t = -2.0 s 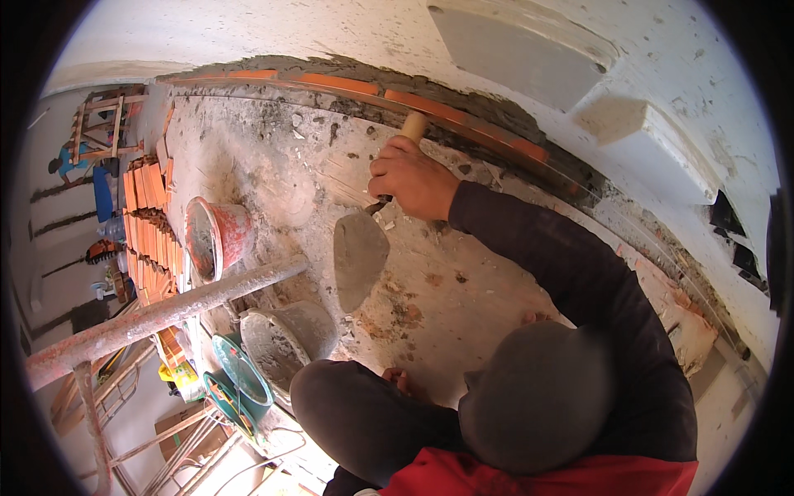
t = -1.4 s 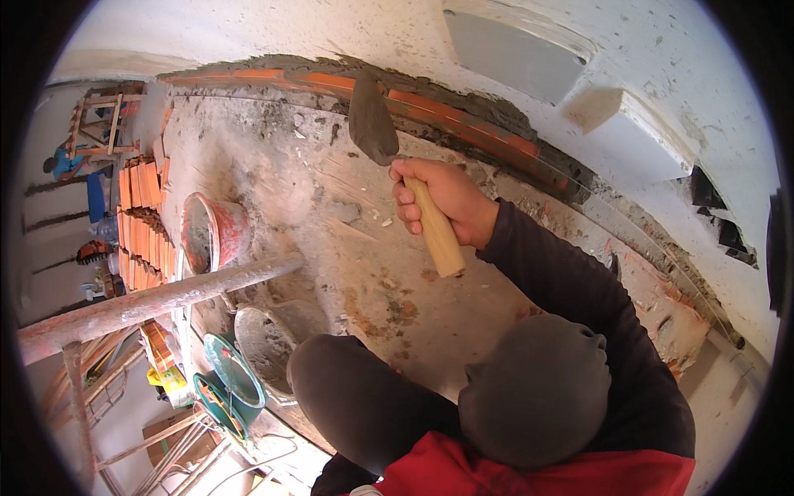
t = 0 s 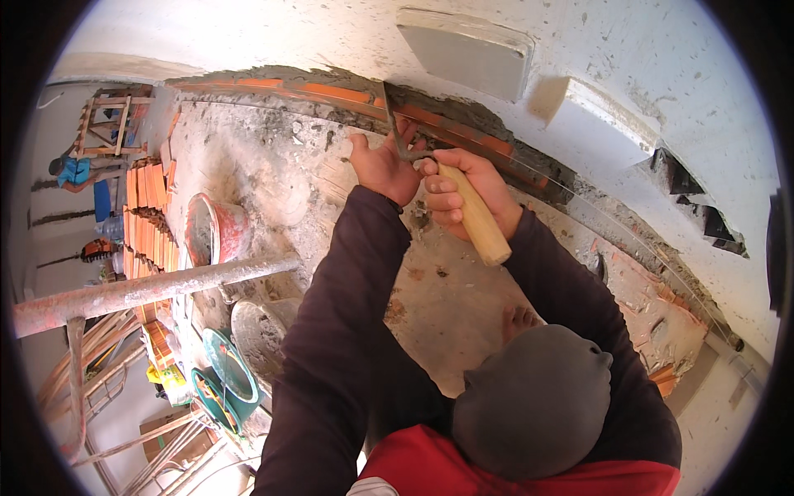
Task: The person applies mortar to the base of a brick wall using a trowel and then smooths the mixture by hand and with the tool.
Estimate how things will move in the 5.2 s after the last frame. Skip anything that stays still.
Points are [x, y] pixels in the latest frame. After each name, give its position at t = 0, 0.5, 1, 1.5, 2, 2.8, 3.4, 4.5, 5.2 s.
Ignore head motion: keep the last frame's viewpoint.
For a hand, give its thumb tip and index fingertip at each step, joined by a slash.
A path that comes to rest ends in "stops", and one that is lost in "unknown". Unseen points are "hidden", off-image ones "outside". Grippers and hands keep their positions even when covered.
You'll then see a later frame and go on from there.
masonry trowel with wooden handle: [409, 155] [421, 161] [479, 190] [499, 196] [532, 220] [523, 238] [544, 230] [529, 223] [542, 203]
left hand: [348, 131]/[409, 122] [356, 132]/[417, 117] [360, 130]/[415, 119] stops
right hand: [438, 153]/[435, 169] [454, 159]/[450, 176] [522, 190]/[515, 209] [543, 196]/[536, 215] [578, 221]/[568, 245] [570, 233]/[564, 256] [582, 226]/[576, 248] [565, 228]/[561, 248] [567, 226]/[573, 246]

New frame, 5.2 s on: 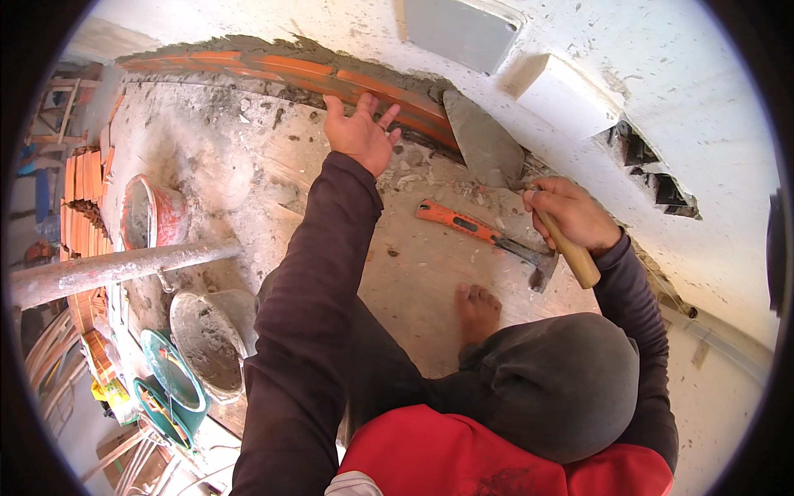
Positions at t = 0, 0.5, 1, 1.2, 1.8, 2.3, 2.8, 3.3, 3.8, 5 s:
masonry trowel with wooden handle: [506, 174] [513, 176] [497, 204] [460, 231] [389, 223] [380, 213] [375, 213] [380, 218] [428, 235] [487, 225]
right hand: [531, 195]/[536, 215] [531, 201]/[544, 221] [520, 248]/[528, 242] [500, 251]/[495, 242] [412, 211]/[411, 213] [404, 205]/[404, 205] [400, 202]/[401, 202] [406, 208]/[410, 209] [461, 240]/[458, 238] [502, 252]/[500, 240]

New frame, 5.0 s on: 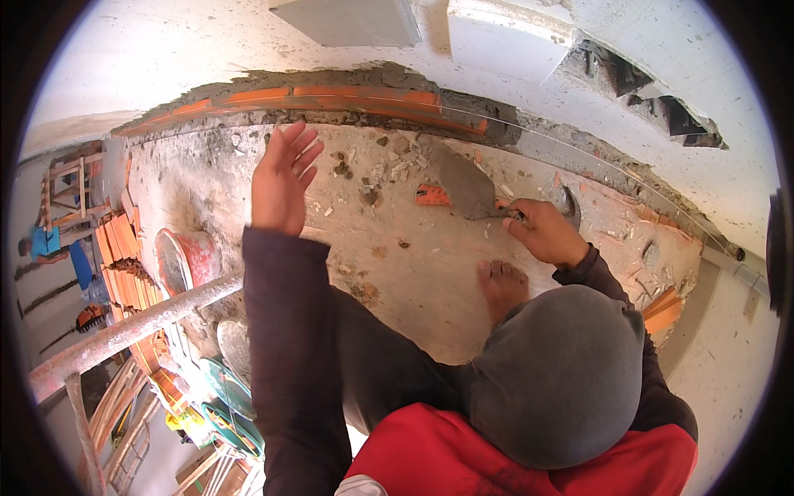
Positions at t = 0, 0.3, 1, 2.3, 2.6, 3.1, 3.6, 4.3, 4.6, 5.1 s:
masonry trowel with wooden handle: [479, 201] [491, 202] [412, 228] [457, 357] [470, 306] [467, 295] [471, 300] stops
left hand: [276, 131]/[305, 128] [307, 284]/[311, 275] [303, 454]/[309, 432] [290, 468]/[298, 463] [291, 470]/[300, 463] [300, 476]/[307, 460] [287, 452]/[297, 434] [290, 461]/[304, 434] [294, 462]/[307, 432] [305, 468]/[316, 434]
right hand: [509, 224]/[508, 210] [518, 227]/[520, 217] [460, 256]/[462, 241] [514, 382]/[513, 373] [507, 330]/[507, 321] [506, 302]/[506, 288] [615, 168]/[631, 171] [608, 216]/[606, 214] [598, 178]/[602, 176] [604, 203]/[607, 203]

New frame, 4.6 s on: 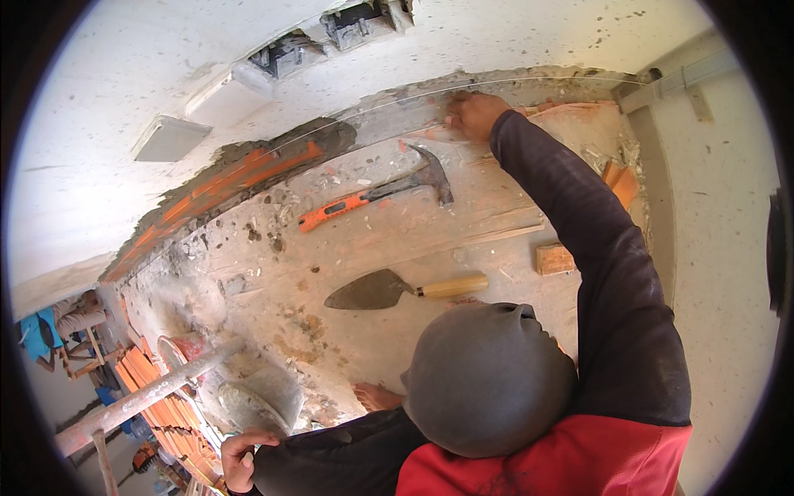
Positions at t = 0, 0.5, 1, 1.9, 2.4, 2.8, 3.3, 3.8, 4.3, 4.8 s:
claw hammer with orange handle: [375, 193] [375, 193] [375, 193] [375, 193] [375, 193] [375, 193] [375, 193] [375, 193] [375, 193] [391, 187]
left hand: [248, 461]/[271, 444] [250, 461]/[274, 441] [258, 463]/[279, 442] [265, 452]/[276, 429] [272, 445]/[280, 427] [290, 439]/[283, 404] [311, 445]/[303, 404] [302, 487]/[302, 452] [302, 434]/[322, 418] [384, 383]/[392, 372]
right hand: [450, 120]/[459, 116] [459, 135]/[468, 134] [501, 213]/[506, 210] [522, 114]/[527, 114] [497, 191]/[502, 190] [463, 299]/[429, 325] [450, 316]/[448, 321] [435, 283]/[432, 264] [441, 271]/[434, 256] [436, 184]/[426, 169]

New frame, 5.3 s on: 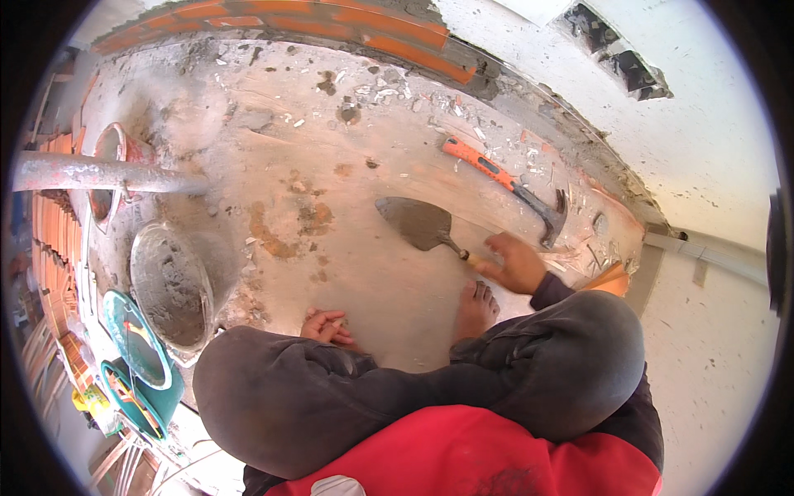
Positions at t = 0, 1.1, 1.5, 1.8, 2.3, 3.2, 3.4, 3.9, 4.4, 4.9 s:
masonry trowel with wooden handle: [434, 231] [525, 124] [528, 121] [531, 124] [545, 140] [487, 149] [361, 163] [135, 214] [139, 245] [175, 273]
left hand: [334, 323]/[341, 314] [338, 324]/[343, 313] [336, 321]/[341, 311] [336, 321]/[341, 311] [334, 319]/[339, 310] [338, 344]/[338, 332] [318, 331]/[312, 322] [271, 411]/[272, 421] stops
right hand: [486, 260]/[492, 242] [554, 144]/[563, 150] [556, 141]/[563, 146] [558, 142]/[564, 145] [568, 157]/[575, 162] [537, 190]/[536, 186] [442, 191]/[434, 170] [116, 226]/[116, 216] [126, 262]/[127, 254] [152, 279]/[155, 268]

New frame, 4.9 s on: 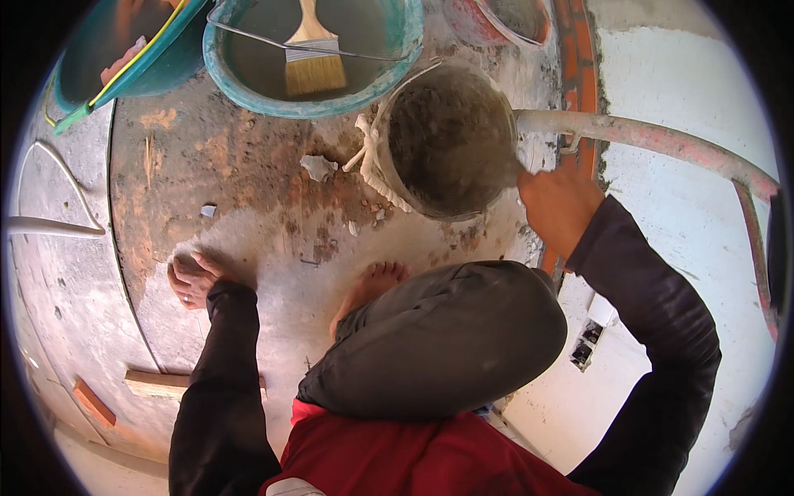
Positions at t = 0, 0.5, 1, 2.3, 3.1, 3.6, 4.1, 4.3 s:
masonry trowel with wooden handle: [494, 167] [477, 179] [499, 147] [490, 196] [478, 166] [482, 163] [535, 160] [515, 163]
right hand: [541, 193]/[542, 191] [527, 197]/[526, 194] [543, 178]/[542, 173] [526, 213]/[535, 221] [482, 173]/[487, 192] [488, 179]/[490, 197] [549, 177]/[549, 199] [534, 199]/[536, 200]

